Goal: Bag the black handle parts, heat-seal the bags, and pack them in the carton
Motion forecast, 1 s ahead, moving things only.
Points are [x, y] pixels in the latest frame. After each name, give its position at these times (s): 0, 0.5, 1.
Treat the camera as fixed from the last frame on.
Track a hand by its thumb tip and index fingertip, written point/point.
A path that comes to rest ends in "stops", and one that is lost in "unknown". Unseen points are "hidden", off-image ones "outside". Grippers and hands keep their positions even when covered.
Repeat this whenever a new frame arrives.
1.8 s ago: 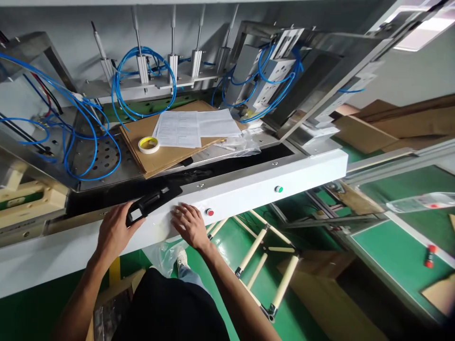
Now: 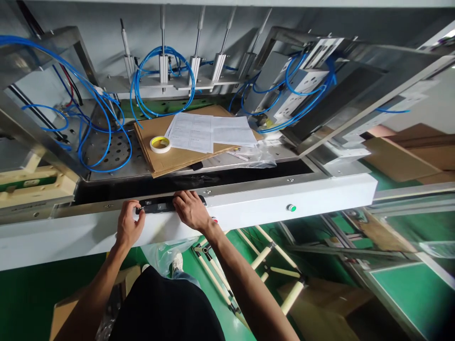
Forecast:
left hand: [139, 208]/[139, 207] [163, 215]/[162, 200] [160, 214]/[163, 199]
right hand: [174, 203]/[171, 202] [176, 203]/[168, 194] [175, 214]/[167, 205]

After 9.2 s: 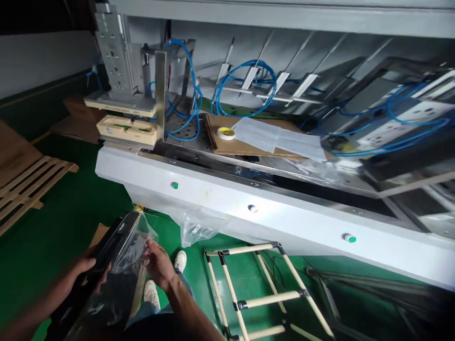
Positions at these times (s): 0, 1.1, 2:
black handle part: [96, 270] [170, 157] [192, 174]
clear plastic bag: [121, 275] [218, 202] [214, 199]
left hand: [98, 255]/[104, 265] [192, 148]/[193, 150] [204, 165]/[204, 169]
right hand: [149, 239]/[145, 247] [253, 199]/[241, 206] [260, 205]/[258, 213]

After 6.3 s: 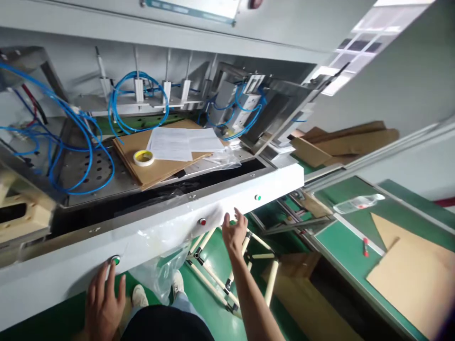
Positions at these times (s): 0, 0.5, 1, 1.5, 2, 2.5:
left hand: [122, 278]/[111, 258] [129, 270]/[112, 260] [129, 259]/[114, 250] [136, 236]/[125, 213] [128, 242]/[120, 222] [116, 242]/[112, 225]
right hand: [226, 212]/[232, 207] [251, 203]/[256, 199] [214, 210]/[217, 198] [177, 224]/[180, 198] stops

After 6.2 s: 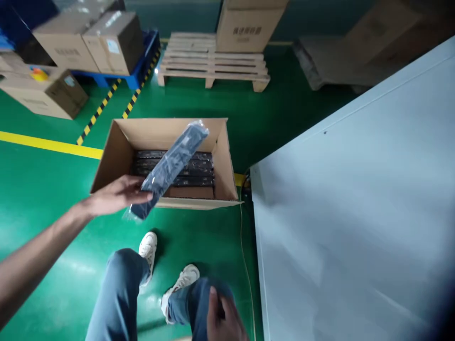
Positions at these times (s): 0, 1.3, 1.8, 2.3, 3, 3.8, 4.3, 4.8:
black handle part in clear bag: [169, 169] outside outside outside outside outside hidden hidden
left hand: [155, 193]/[153, 195] outside outside outside unknown
right hand: [213, 289]/[213, 291] outside outside outside unknown

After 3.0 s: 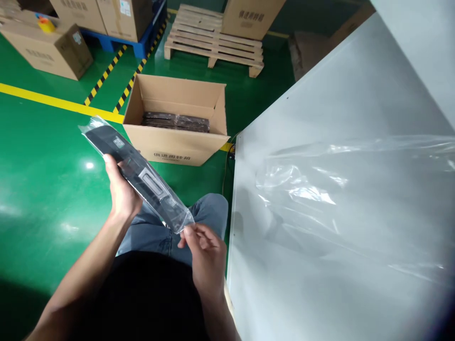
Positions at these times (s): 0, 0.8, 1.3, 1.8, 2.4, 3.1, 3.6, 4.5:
black handle part in clear bag: [139, 175] [164, 192] [178, 202] [185, 210] [183, 201] [178, 202] [194, 208] [154, 219]
left hand: [98, 151]/[138, 155] [142, 180]/[170, 184] [172, 200]/[187, 197] [183, 216]/[191, 210] [188, 214]/[179, 192] [191, 213]/[175, 188] [178, 213]/[179, 209] [153, 189]/[172, 187]
right hand: [186, 224]/[185, 230] [179, 209]/[183, 201] [188, 200]/[185, 196] [206, 190]/[202, 186] [217, 193]/[215, 192] [229, 204]/[210, 188] [230, 190]/[208, 179] [195, 199]/[198, 177]

